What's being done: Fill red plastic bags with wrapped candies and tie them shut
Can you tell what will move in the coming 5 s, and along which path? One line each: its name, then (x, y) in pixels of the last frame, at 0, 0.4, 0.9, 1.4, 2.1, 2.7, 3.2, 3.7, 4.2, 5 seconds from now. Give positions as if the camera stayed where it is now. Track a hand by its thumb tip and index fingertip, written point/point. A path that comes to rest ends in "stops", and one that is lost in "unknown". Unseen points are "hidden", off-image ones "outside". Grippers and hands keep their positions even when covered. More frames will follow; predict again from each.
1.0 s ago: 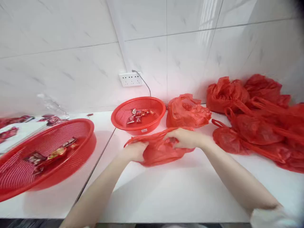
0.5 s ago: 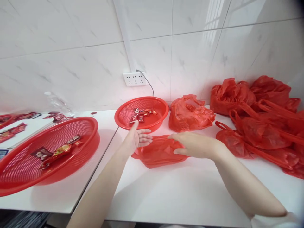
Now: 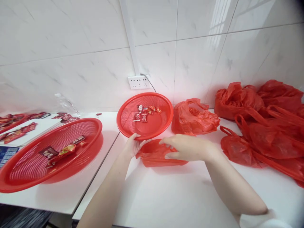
red perforated plastic basket: (145, 116) (143, 105) (161, 107) (157, 107) (150, 106) (155, 107) (153, 106) (146, 105) (142, 103) (141, 103)
red plastic bag: (161, 154) (165, 153) (171, 154) stops
left hand: (142, 135)/(145, 132) (145, 139)/(145, 136) (153, 145)/(156, 139) (151, 143)/(154, 139) (147, 141)/(150, 137) (150, 143)/(152, 139) (149, 142)/(151, 138) (146, 140)/(148, 136) stops
right hand: (170, 155)/(161, 148) (173, 145)/(169, 139) (173, 138)/(170, 131) (172, 127)/(167, 122) (174, 131)/(167, 125) (169, 133)/(165, 132) (168, 133)/(164, 131) (168, 128)/(163, 124) (170, 123)/(164, 121) (167, 131)/(160, 129)

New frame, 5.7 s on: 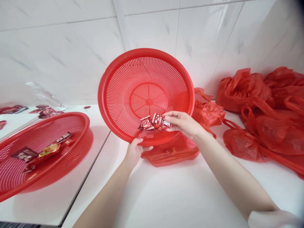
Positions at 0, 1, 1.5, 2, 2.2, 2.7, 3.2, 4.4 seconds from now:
red perforated plastic basket: (146, 98) (157, 95) (152, 95) (147, 95) (139, 97) (163, 100) (150, 97) (141, 101)
orange-red wrapped candy: hidden hidden hidden (159, 120) (159, 120) (166, 125) (170, 118) (174, 129)
left hand: (144, 139)/(147, 136) (149, 142)/(150, 136) (147, 140)/(148, 135) (145, 139)/(146, 134) (143, 138)/(144, 134) (150, 144)/(153, 140) (145, 140)/(148, 136) (142, 137)/(144, 134)
right hand: (165, 118)/(163, 117) (163, 127)/(160, 127) (160, 126)/(160, 126) (164, 127)/(164, 125) (168, 128)/(173, 134) (169, 130)/(165, 125) (165, 120)/(169, 129) (169, 132)/(187, 137)

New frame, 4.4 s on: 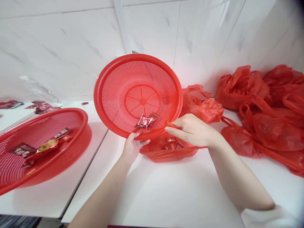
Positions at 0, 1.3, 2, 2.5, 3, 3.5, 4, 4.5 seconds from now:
red perforated plastic basket: (139, 97) (142, 97) (146, 94) (132, 94) (147, 90) (146, 91) (141, 92) (137, 90)
red and white candy packet: (145, 121) (145, 121) (159, 118) (162, 127) (170, 145) stops
small red wrapped candy: hidden hidden hidden (149, 118) (157, 121) (161, 127) (164, 122) (165, 139)
left hand: (140, 133)/(143, 130) (142, 134)/(145, 132) (141, 135)/(145, 131) (135, 132)/(136, 130) (144, 136)/(147, 133) (142, 135)/(145, 133) (139, 134)/(141, 133) (139, 134)/(140, 132)
right hand: (167, 128)/(184, 134) (174, 129)/(173, 130) (161, 118)/(158, 116) (165, 127)/(162, 127) (160, 128)/(157, 122) (159, 132)/(164, 133) (163, 124)/(170, 129) (166, 130)/(164, 129)

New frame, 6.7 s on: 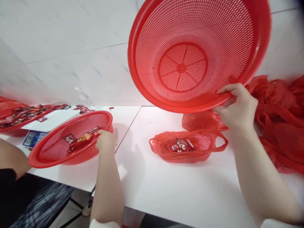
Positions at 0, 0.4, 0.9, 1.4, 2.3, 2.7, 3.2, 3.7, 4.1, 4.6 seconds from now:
red perforated plastic basket: (195, 54) (187, 54) (78, 141) (64, 161) (79, 137) stops
second red perforated plastic basket: hidden (93, 124) (123, 116) (147, 109) stops
red plastic bag: (183, 146) (183, 146) (183, 146) (183, 146) (179, 147) (181, 134) (182, 133) (175, 129) (175, 125) (182, 124)
right hand: (209, 102)/(213, 95) (211, 103)/(214, 95) (152, 145)/(154, 134) (102, 163)/(106, 152) (200, 150)/(197, 147) (234, 108)/(230, 106) (192, 107)/(182, 101) (201, 108)/(196, 104) (194, 128)/(192, 129) (187, 107)/(181, 100)

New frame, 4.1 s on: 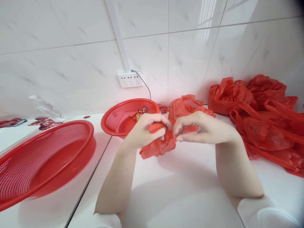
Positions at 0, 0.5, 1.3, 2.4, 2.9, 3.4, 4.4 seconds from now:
red plastic bag: (159, 142) hidden hidden (189, 135) (249, 121) outside outside
red bag stuffed with spare bags: (188, 109) (188, 109) (188, 109) (188, 109) (188, 109) (188, 109) (177, 122)
left hand: (166, 129)/(172, 130) (159, 124)/(169, 129) (149, 124)/(129, 131) (151, 129)/(147, 132) unknown
right hand: (180, 139)/(178, 140) (171, 115)/(165, 108) (217, 79)/(200, 93) (188, 125)/(188, 128) unknown

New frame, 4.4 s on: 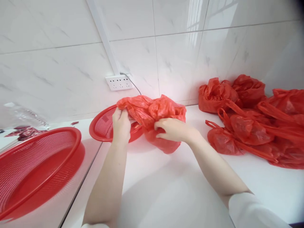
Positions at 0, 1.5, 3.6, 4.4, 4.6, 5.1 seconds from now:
second red plastic bag: (139, 109) (154, 116) (161, 153) (156, 155) (157, 154) (154, 157)
red bag stuffed with spare bags: (166, 124) (185, 110) stops
left hand: (129, 106)/(132, 103) (160, 131)/(163, 128) (149, 164)/(152, 159) (151, 164)/(153, 147) (142, 146)/(145, 147) (125, 142)/(126, 138)
right hand: (160, 134)/(160, 133) (170, 110)/(177, 122) unknown

